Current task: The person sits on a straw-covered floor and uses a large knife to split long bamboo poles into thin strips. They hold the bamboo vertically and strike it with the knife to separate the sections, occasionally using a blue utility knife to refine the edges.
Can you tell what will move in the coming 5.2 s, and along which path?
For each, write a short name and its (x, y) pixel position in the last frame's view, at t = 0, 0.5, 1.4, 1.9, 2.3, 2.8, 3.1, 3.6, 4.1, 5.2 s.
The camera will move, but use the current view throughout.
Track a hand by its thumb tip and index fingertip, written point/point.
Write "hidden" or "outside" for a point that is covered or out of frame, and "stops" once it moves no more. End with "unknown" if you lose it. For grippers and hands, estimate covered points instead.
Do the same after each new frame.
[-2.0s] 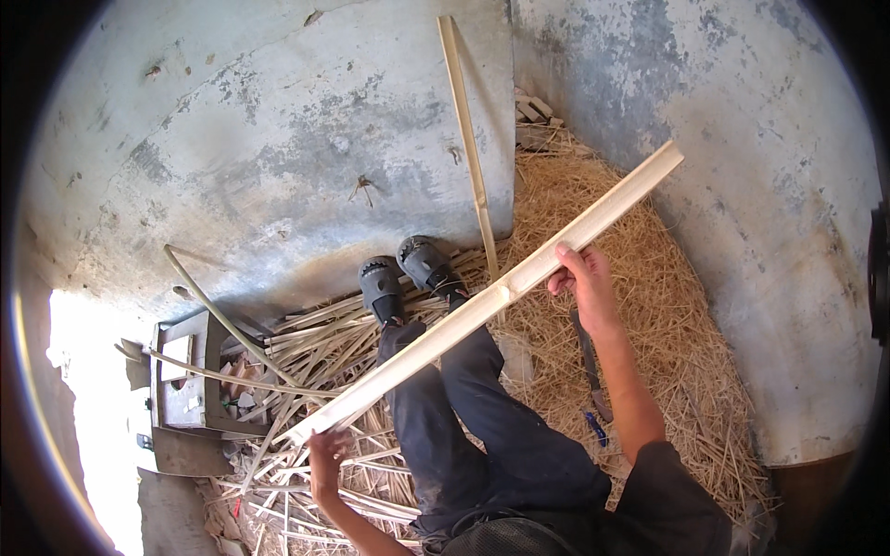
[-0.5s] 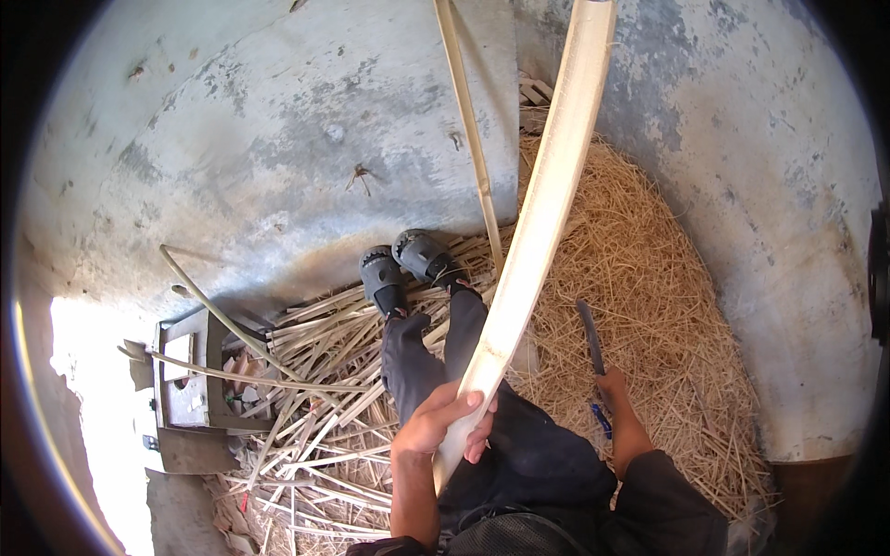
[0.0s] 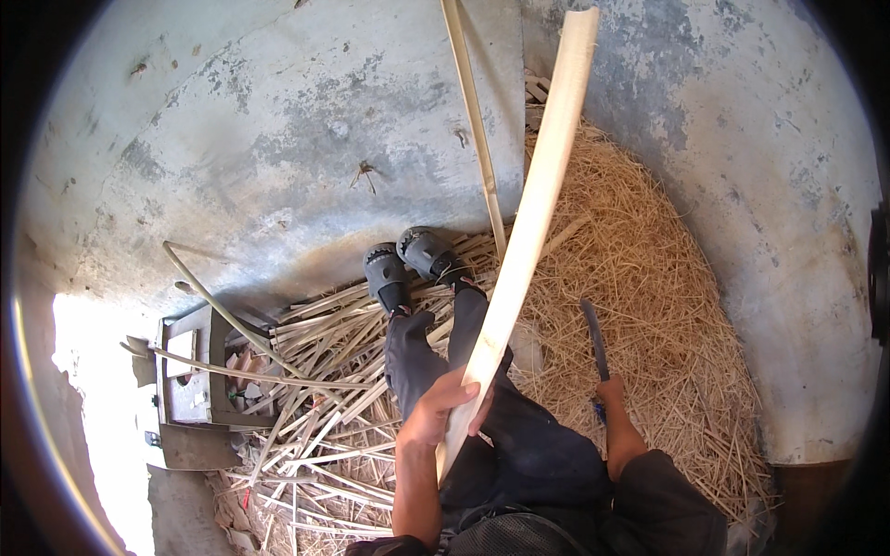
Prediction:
wide split bamboo piece: (524, 250) (479, 238) (497, 286) (505, 283) (512, 297) (523, 325) (521, 324) (520, 333) (511, 348) (500, 340)
blue utility knife: (599, 413) (599, 413) (599, 413) (604, 414) (635, 324) (646, 225) (645, 218) (639, 217) (638, 219) (672, 215)
left hand: (473, 380)/(484, 395) (437, 377)/(456, 401) (473, 381)/(440, 377) (490, 391)/(466, 378) (491, 404)/(464, 393) (486, 424)/(454, 426) (485, 422)/(453, 424) (486, 424)/(454, 425) (476, 430)/(449, 430) (473, 429)/(444, 430)
right hand: (602, 384)/(611, 383) (599, 390)/(618, 383) (591, 421)/(596, 417) (606, 409)/(608, 401) (624, 309)/(618, 316) (612, 208)/(607, 207) (605, 201)/(607, 201) (616, 202)/(614, 199) (602, 212)/(606, 207) (647, 201)/(641, 204)

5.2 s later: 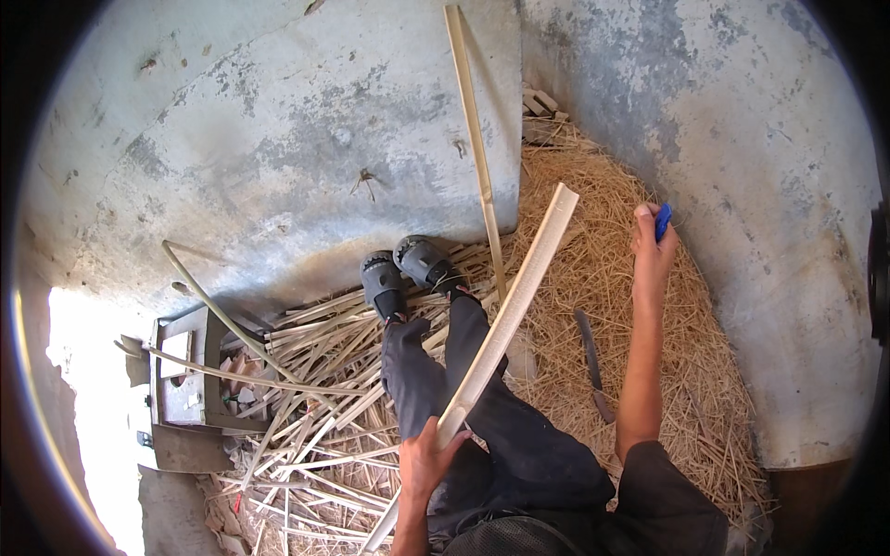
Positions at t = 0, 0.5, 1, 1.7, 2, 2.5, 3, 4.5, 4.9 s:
wide split bamboo piece: (495, 345) (514, 329) (547, 317) (545, 276) (546, 269) (553, 266) (547, 265) (551, 271) (556, 318)
blue utility knife: (662, 222) (605, 309) (601, 303) (580, 350) (559, 360) (541, 365) (536, 361) (532, 374) (597, 305)
left hand: (469, 432)/(440, 433) (486, 410)/(476, 405) (485, 401)/(508, 410) (505, 386)/(495, 391) (508, 386)/(495, 388) (513, 388)/(497, 386) (510, 390)/(492, 389) (511, 402)/(489, 400) (506, 422)/(496, 426)
right hand: (638, 209)/(632, 213) (581, 304)/(567, 289) (558, 300)/(558, 307) (571, 356)/(570, 348) (549, 373)/(542, 353) (531, 380)/(540, 352) (530, 374)/(540, 350) (535, 370)/(546, 351) (583, 308)/(595, 297)

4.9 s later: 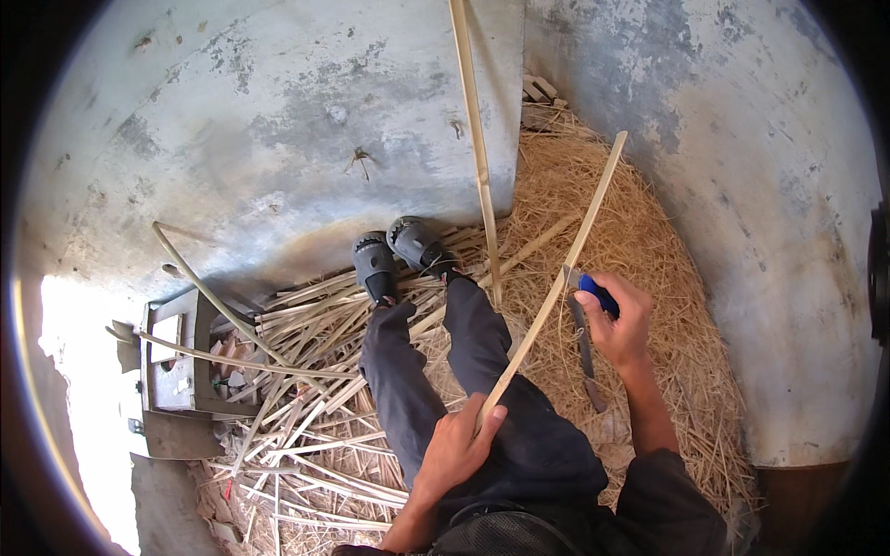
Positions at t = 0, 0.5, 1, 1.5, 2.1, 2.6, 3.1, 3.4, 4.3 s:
wide split bamboo piece: (551, 302) (551, 295) (537, 307) (529, 309) (485, 290) (515, 271) (517, 279) (518, 280) (524, 282)
blue utility knife: (594, 289) (591, 289) (598, 242) (588, 230) (622, 262) (609, 312) (616, 318) stops
left hand: (498, 408)/(488, 412) (495, 398)/(494, 407) (483, 416)/(472, 422) (471, 414)/(463, 425) (442, 400)/(445, 420) (452, 394)/(474, 418) (448, 395)/(474, 429) stops
right hand: (579, 292)/(591, 282) (576, 299)/(591, 283) (587, 247)/(596, 239) (583, 227)/(591, 216) (619, 265)/(627, 268) (608, 309)/(614, 310) (615, 317)/(620, 317) stops

